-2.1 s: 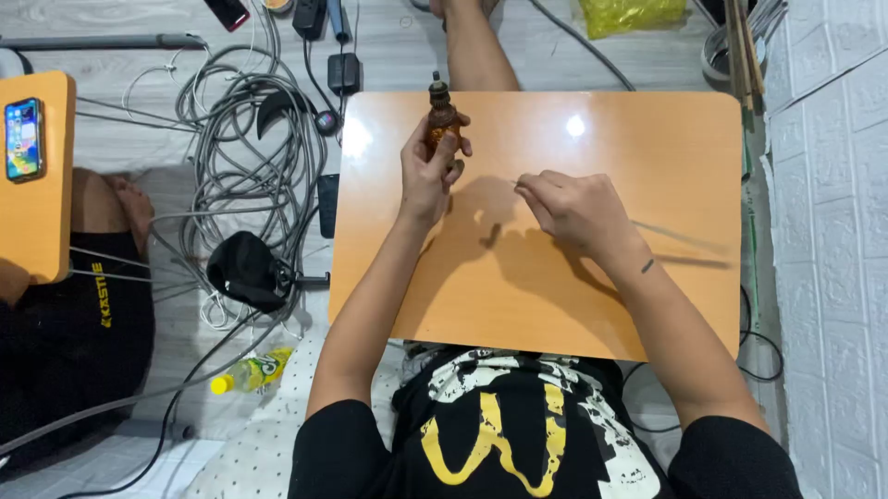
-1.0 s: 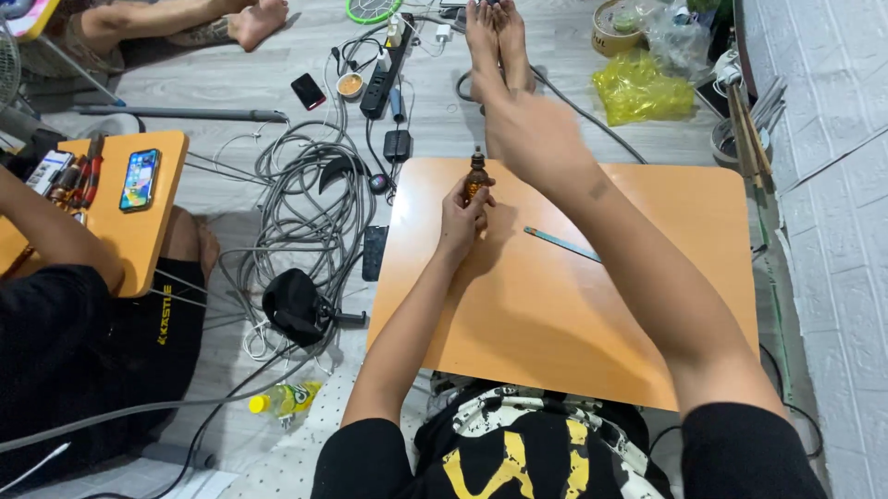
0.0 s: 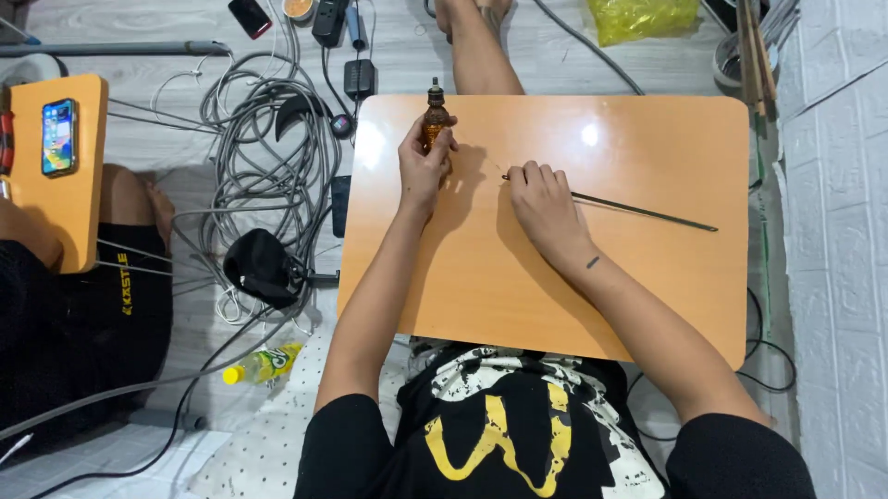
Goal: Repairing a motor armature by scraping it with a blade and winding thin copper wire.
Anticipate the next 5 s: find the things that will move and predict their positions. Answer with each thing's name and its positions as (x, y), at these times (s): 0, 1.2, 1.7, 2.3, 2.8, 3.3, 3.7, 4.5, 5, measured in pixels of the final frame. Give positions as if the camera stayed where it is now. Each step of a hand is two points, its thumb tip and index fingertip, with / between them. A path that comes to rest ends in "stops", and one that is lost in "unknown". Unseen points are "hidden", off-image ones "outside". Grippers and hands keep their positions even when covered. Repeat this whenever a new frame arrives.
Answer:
copper-wound motor armature: (436, 123) (509, 186) (524, 194) (433, 151) (408, 143) (543, 221) (554, 208) (535, 176) (521, 158)
teal hacksaw blade: (610, 204) (630, 193) (640, 189) (685, 102) (632, 118) (665, 171) (662, 192) (656, 195) (653, 221)
left hand: (449, 131)/(448, 113) (510, 199)/(511, 164) (502, 204)/(523, 174) (445, 152)/(462, 146) (416, 143)/(426, 138) (531, 211)/(550, 196) (545, 204)/(556, 184) (544, 196)/(545, 158) (534, 174)/(532, 134)
right hand: (518, 185)/(519, 181) (531, 185)/(523, 181) (542, 170)/(540, 166) (483, 73)/(347, 19) (426, 94)/outside (552, 171)/(556, 171) (566, 180)/(558, 171) (555, 193)/(567, 197) (551, 189)/(552, 177)

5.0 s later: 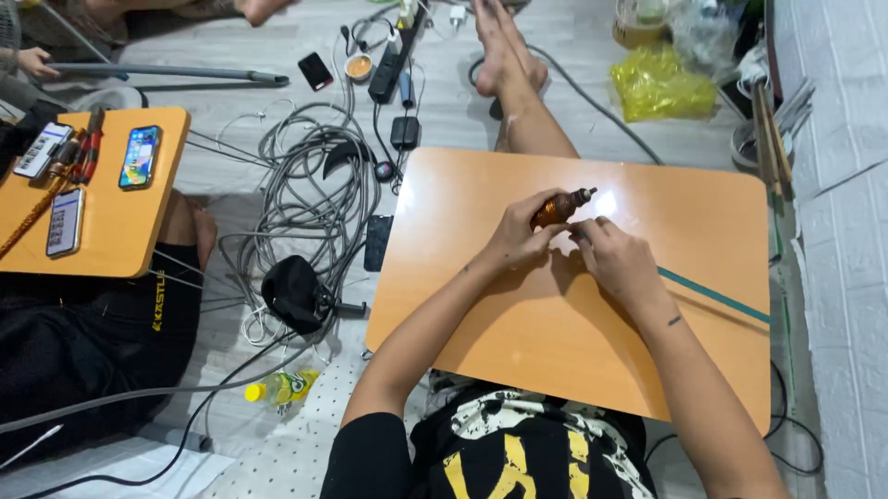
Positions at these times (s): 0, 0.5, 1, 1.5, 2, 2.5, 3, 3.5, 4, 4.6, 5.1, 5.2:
copper-wound motor armature: (556, 209) (549, 204) (534, 195) (523, 187) (508, 177) (506, 176) (507, 179) (489, 170) (480, 165) (465, 161) (485, 172) (496, 177)
teal hacksaw blade: (676, 277) (662, 272) (661, 259) (659, 279) (666, 302) (563, 221) (663, 247) (660, 279) (670, 273) (678, 293) (657, 274) (656, 276)
left hand: (567, 225)/(568, 190) (562, 217)/(560, 187) (549, 206)/(541, 177) (538, 196)/(528, 170) (522, 187)/(510, 160) (520, 185)/(508, 158) (524, 187)/(511, 161) (506, 175)/(492, 151) (495, 170)/(481, 146) (481, 164)/(479, 152) (499, 178)/(494, 163) (511, 186)/(504, 167)
right hand: (580, 241)/(581, 230) (569, 250)/(575, 245) (573, 241)/(574, 235) (570, 243)/(573, 232) (574, 233)/(574, 223) (578, 234)/(578, 232) (564, 245)/(564, 241) (575, 238)/(580, 236) (577, 216)/(585, 212) (587, 206)/(597, 209) (554, 239)/(555, 235) (551, 241)/(551, 241)

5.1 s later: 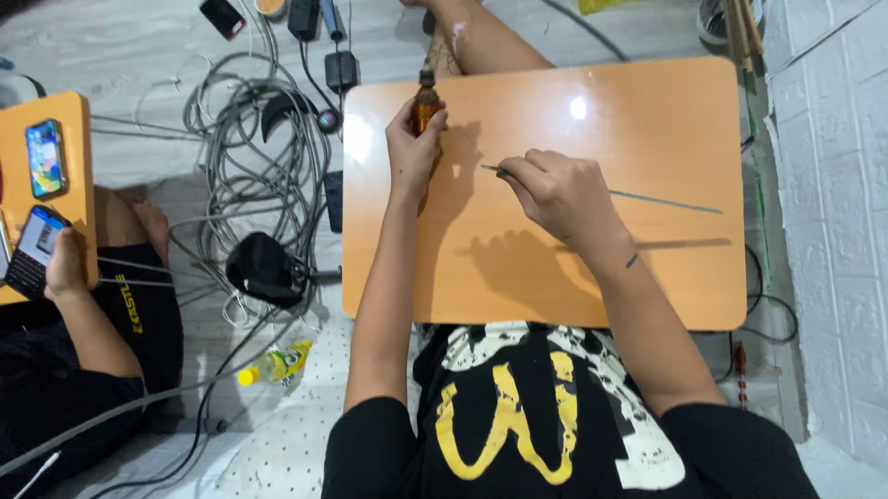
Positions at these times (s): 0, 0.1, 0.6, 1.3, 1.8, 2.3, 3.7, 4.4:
copper-wound motor armature: (426, 108) (440, 112) (504, 143) (591, 218) (565, 178) (499, 118) (440, 107) (405, 95)
teal hacksaw blade: (620, 194) (618, 198) (648, 206) (763, 181) (690, 145) (660, 169) (659, 181) (647, 146)
left hand: (442, 113)/(434, 96) (457, 120)/(446, 98) (518, 165)/(515, 133) (590, 238)/(590, 197) (564, 184)/(567, 155) (520, 130)/(502, 94) (460, 112)/(440, 84) (420, 94)/(420, 88)
right hand: (508, 174)/(509, 171) (504, 178)/(504, 178) (515, 181)/(519, 177) (625, 121)/(633, 122) (585, 140)/(590, 133) (550, 142)/(553, 136) (531, 126)/(542, 127) (520, 142)/(522, 142)

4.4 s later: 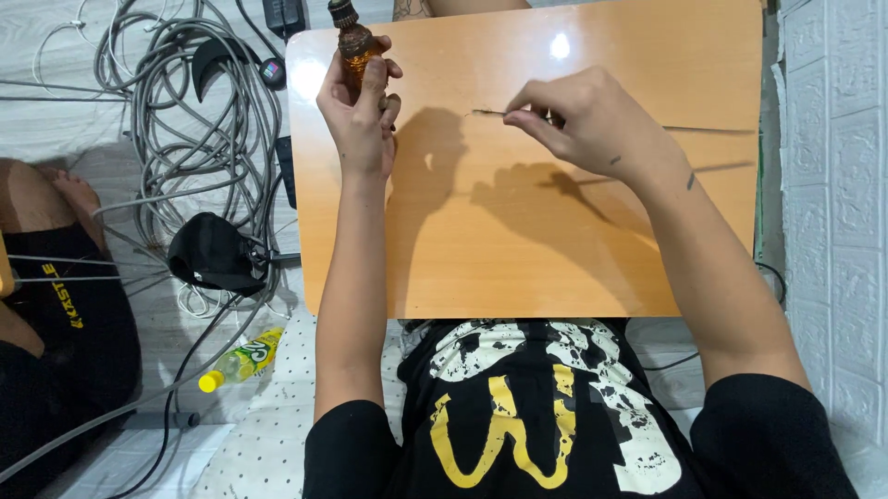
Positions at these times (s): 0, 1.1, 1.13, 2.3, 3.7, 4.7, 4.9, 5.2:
copper-wound motor armature: (359, 58) (331, 55) (330, 54) (341, 58) (317, 57) (299, 63) stops
teal hacksaw blade: (670, 128) (692, 177) (682, 156) (656, 126) (671, 139) (654, 145) (656, 158) (671, 165)
left hand: (379, 57)/(379, 47) (354, 53)/(352, 47) (352, 52)/(351, 46) (364, 56)/(362, 44) (341, 51)/(338, 38) (318, 50)/(317, 44) stops
right hand: (510, 119)/(512, 118) (542, 84)/(555, 83) (544, 83)/(554, 83) (549, 119)/(542, 109) (556, 116)/(561, 108) (546, 89)/(554, 91) (559, 78)/(568, 89) (569, 82)/(574, 96)

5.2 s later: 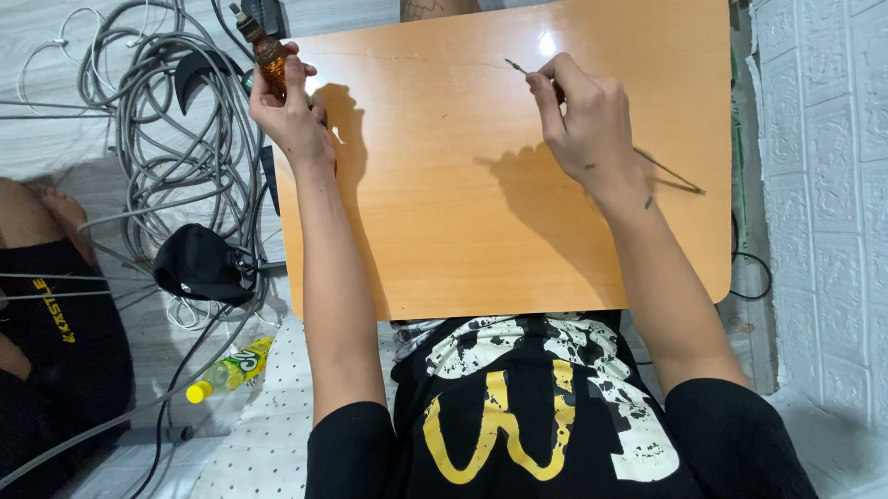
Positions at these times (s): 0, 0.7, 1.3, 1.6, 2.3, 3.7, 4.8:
copper-wound motor armature: (273, 67) (266, 68) (273, 71) (267, 70) (257, 71) (231, 86) (225, 84)
teal hacksaw blade: (640, 154) (668, 104) (683, 113) (677, 119) (678, 116) (681, 107) (706, 111)
left hand: (293, 56)/(291, 51) (285, 59)/(284, 53) (294, 59)/(292, 54) (289, 57)/(285, 50) (275, 59)/(273, 56) (244, 75)/(244, 73) (239, 75)/(246, 77)
right hand: (537, 77)/(543, 90) (541, 96)/(553, 92) (561, 89)/(570, 92) (546, 104)/(557, 93) (557, 95)/(568, 101) (560, 97)/(568, 97) (581, 76)/(593, 85)

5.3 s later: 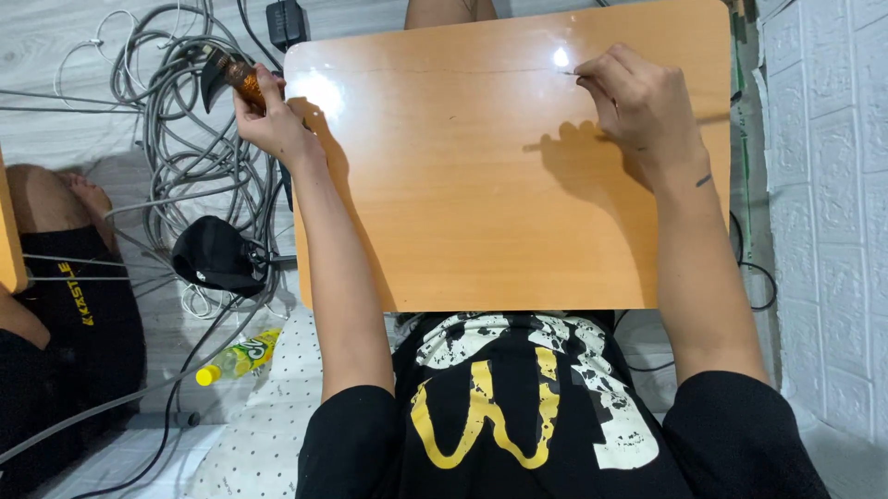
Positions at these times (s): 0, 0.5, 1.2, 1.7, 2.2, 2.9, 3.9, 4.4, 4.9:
copper-wound motor armature: (247, 83) (242, 83) (242, 91) (244, 87) (378, 72) (441, 110) (437, 117) (480, 185) (446, 154)
teal hacksaw blade: (702, 119) (700, 96) (715, 99) (656, 109) (650, 118) stops
left hand: (258, 72)/(265, 76) (255, 74)/(253, 73) (255, 79)/(252, 78) (255, 80)/(254, 71) (402, 90)/(397, 57) (438, 136)/(436, 92) (426, 145)/(424, 89) (459, 184)/(466, 171) (432, 168)/(432, 140)
right hand: (585, 71)/(586, 73) (587, 72)/(594, 80) (606, 59)/(609, 62) (566, 95)/(566, 95) (466, 118)/(462, 72) (495, 150)/(486, 147) (485, 194)/(478, 198) (500, 103)/(483, 113) (481, 199)/(462, 192)

